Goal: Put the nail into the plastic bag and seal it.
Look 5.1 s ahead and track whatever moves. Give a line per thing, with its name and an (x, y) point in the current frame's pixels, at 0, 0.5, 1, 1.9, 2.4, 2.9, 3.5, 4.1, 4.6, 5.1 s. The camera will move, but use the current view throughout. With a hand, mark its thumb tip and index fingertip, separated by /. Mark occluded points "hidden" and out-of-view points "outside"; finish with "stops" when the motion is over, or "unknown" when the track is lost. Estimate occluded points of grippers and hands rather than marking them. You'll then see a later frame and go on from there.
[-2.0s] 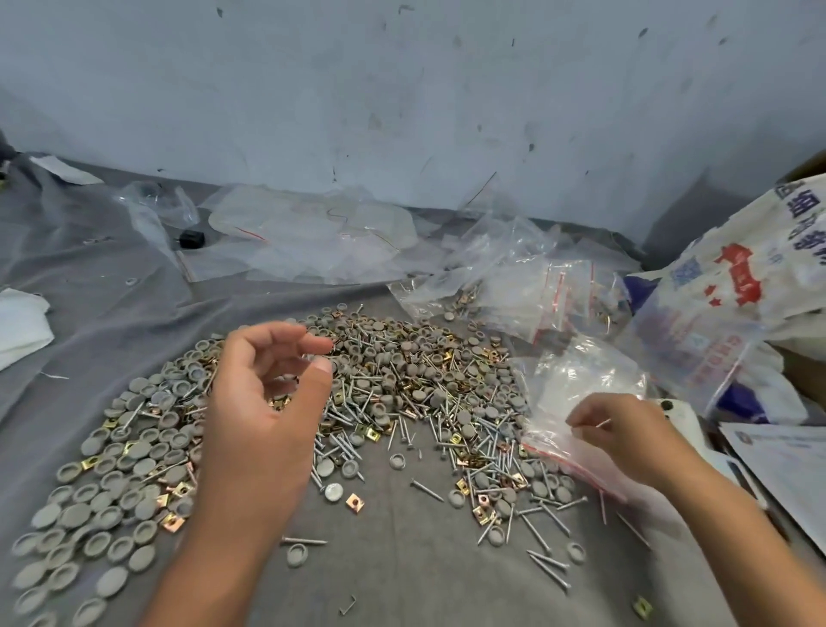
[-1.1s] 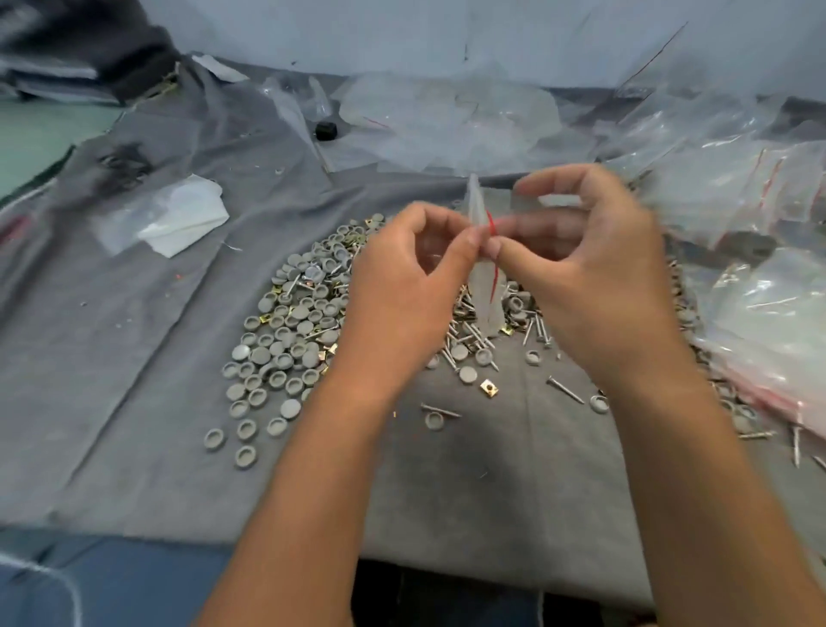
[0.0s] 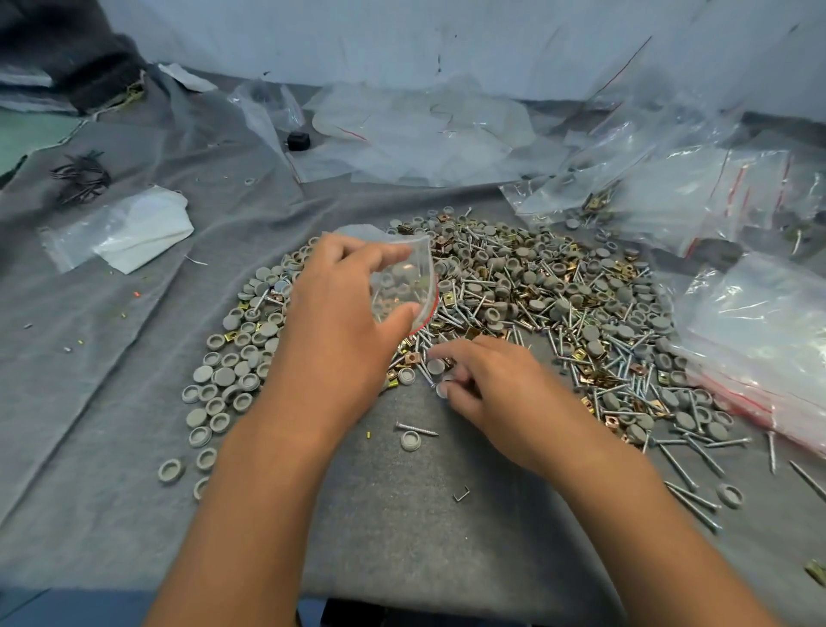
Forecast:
clear zip bag with red strip: (400, 278) (399, 283) (389, 282) (396, 311) (360, 283) (311, 248) (304, 249) (323, 268) (356, 277) (362, 254)
grey plastic cap: (444, 389) (445, 384) (443, 384) (408, 294) hidden hidden hidden hidden hidden hidden
grey plastic cap: hidden hidden hidden hidden hidden hidden (375, 342) (386, 287) hidden hidden
left hand: (416, 302)/(410, 237) (415, 310)/(405, 244) (405, 312)/(386, 249) (413, 355)/(411, 275) (375, 322)/(356, 238) (326, 288)/(298, 207) (323, 286)/(292, 205) (335, 313)/(316, 232) (364, 315)/(346, 236) (375, 297)/(352, 215)
right hand: (437, 377)/(421, 345) (428, 386)/(430, 365) (429, 379)/(423, 376) (407, 309)/(415, 299) (415, 292)/(419, 286) (373, 368)/(367, 355) (357, 341)/(359, 333) (377, 288)/(375, 277) (425, 270)/(423, 256) (418, 340)/(427, 325)

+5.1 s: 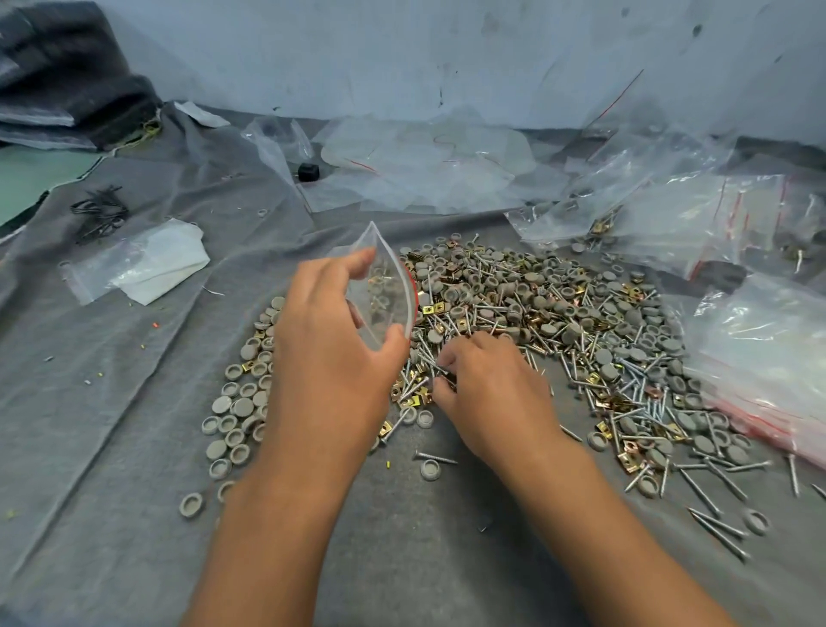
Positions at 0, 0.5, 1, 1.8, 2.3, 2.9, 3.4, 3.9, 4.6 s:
clear zip bag with red strip: (382, 287) (381, 299) (408, 316) (441, 328) (398, 309) (412, 314) (437, 324) stops
left hand: (395, 327)/(373, 250) (392, 335)/(372, 259) (417, 358)/(407, 277) (454, 376)/(454, 294) (408, 348)/(389, 273) (423, 351)/(405, 273) (448, 361)/(445, 285) (440, 359)/(426, 279) (443, 363)/(431, 281)
right hand: (434, 367)/(441, 352) (458, 368)/(452, 354) (466, 321)/(462, 328) (445, 354)/(448, 318) (437, 387)/(450, 371) (465, 347)/(466, 357) (440, 347)/(450, 324) (483, 377)/(492, 367) (478, 378)/(487, 377)

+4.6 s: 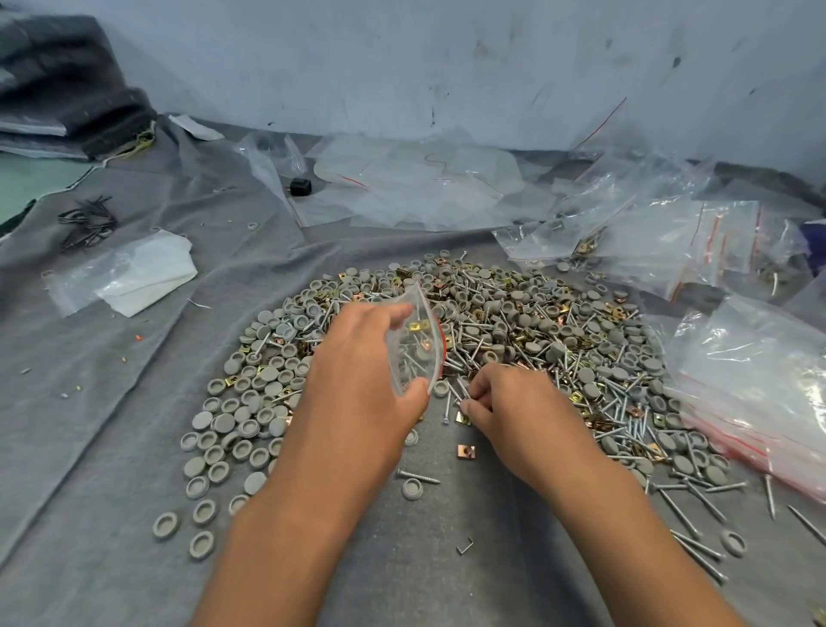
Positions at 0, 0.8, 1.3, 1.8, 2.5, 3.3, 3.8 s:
clear zip bag with red strip: (416, 341) (424, 345) (427, 341) (434, 345) (433, 327) (484, 368) (484, 366)
steel nail: hidden (491, 343) (442, 356) (447, 360) hidden hidden hidden
left hand: (426, 381)/(416, 299) (434, 384)/(428, 302) (450, 385)/(442, 302) (454, 385)/(441, 302) (449, 358)/(434, 290) (496, 381)/(508, 321) (506, 381)/(509, 313)
right hand: (463, 395)/(472, 395) (488, 345)/(485, 358) (441, 361)/(440, 349) (452, 368)/(452, 345) (590, 420)/(601, 439) (580, 459)/(595, 457) (570, 427)/(567, 435)

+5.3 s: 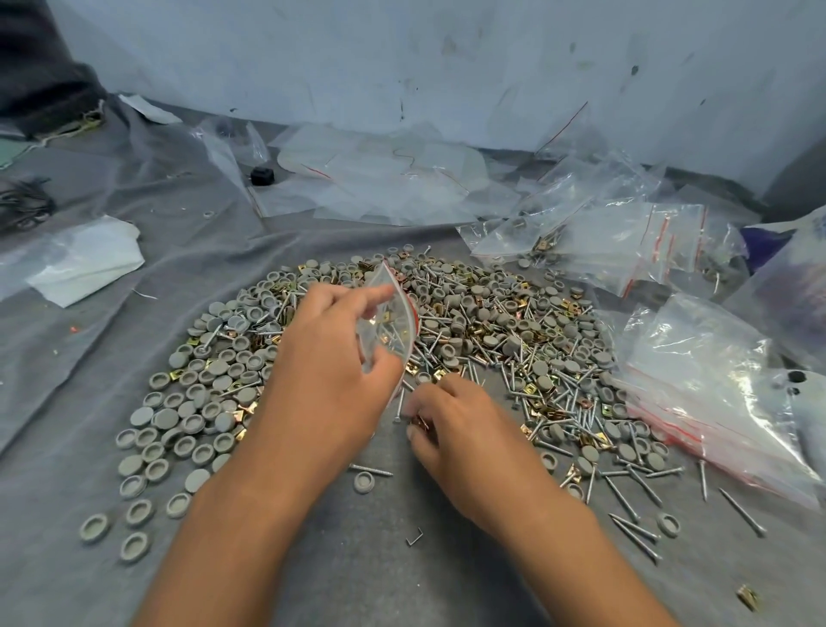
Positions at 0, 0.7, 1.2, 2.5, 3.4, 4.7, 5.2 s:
clear zip bag with red strip: (388, 321) (398, 338) (393, 325) (395, 330) (421, 326) (495, 350) (476, 348)
brass square clip: (421, 424) (411, 362) hidden hidden hidden hidden hidden
left hand: (386, 344)/(396, 275) (419, 372)/(439, 314) (393, 357)/(406, 286) (398, 359)/(413, 285) (414, 361)/(438, 292) (463, 304)/(445, 271) (466, 322)/(446, 264)
right hand: (406, 413)/(402, 404) (420, 356)/(411, 324) (430, 379)/(434, 362) (435, 393)/(432, 385) (433, 347)/(436, 312) (528, 297)/(517, 297) (503, 314)/(518, 282)

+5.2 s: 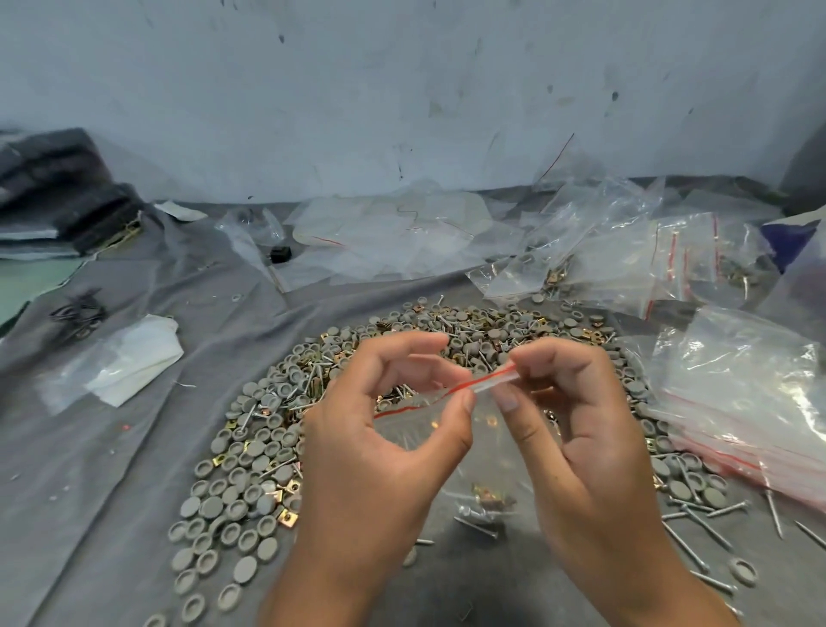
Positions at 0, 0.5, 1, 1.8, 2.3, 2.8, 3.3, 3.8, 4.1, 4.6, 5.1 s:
clear zip bag with red strip: (471, 446) (475, 454) (478, 449) (498, 414) (509, 418) (496, 437) (569, 235) (578, 250) stops
clear zip bag with red strip: hidden hidden hidden (785, 380) (785, 380) (785, 380) (785, 380) (785, 380) (751, 383) (359, 359) (374, 342)
left hand: (473, 394)/(445, 342) (478, 399)/(446, 364) (485, 395)/(439, 370) (469, 392)/(409, 389) (472, 399)/(410, 388) (495, 389)/(426, 357) (410, 350)/(391, 325) (424, 352)/(410, 328) (428, 361)/(416, 334) (467, 353)/(460, 364) (461, 357)/(458, 361)
right hand: (505, 385)/(515, 351) (497, 403)/(514, 356) (492, 395)/(513, 337) (545, 362)/(568, 305) (574, 343)/(595, 303) (522, 391)/(512, 350) (599, 230)/(601, 230) (746, 406)/(750, 394) (729, 394)/(730, 399) (455, 390)/(478, 357) (459, 367)/(483, 352)

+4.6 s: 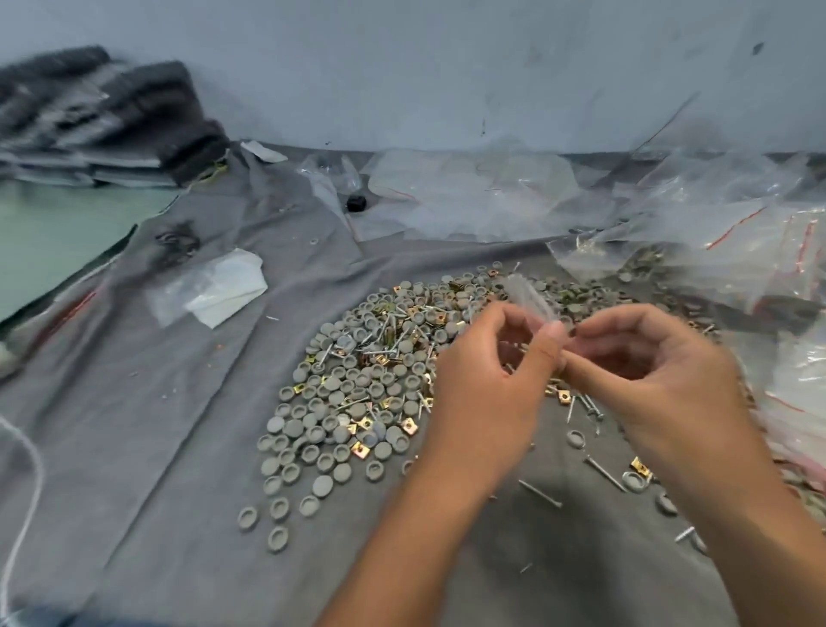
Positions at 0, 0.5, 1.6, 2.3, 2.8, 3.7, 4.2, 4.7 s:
clear zip bag with red strip: (539, 308) (547, 294) (327, 308) (344, 333) (380, 353) (331, 326) (324, 327) (329, 331)
grey plastic cap: hidden hidden (392, 446) (415, 348) (422, 338) hidden hidden hidden
left hand: (561, 325)/(550, 336) (553, 329)/(547, 332) (305, 326)/(357, 306) (377, 347)/(389, 326) (432, 374)/(425, 325) (361, 328)/(334, 285) (354, 331)/(331, 291) (359, 337)/(336, 295)
right hand: (552, 360)/(575, 331) (549, 339)/(580, 327) (391, 443)/(378, 430) (423, 347)/(433, 342) (422, 340)/(427, 327) (390, 497)/(391, 468) (357, 474)/(361, 465) (354, 475)/(356, 467)

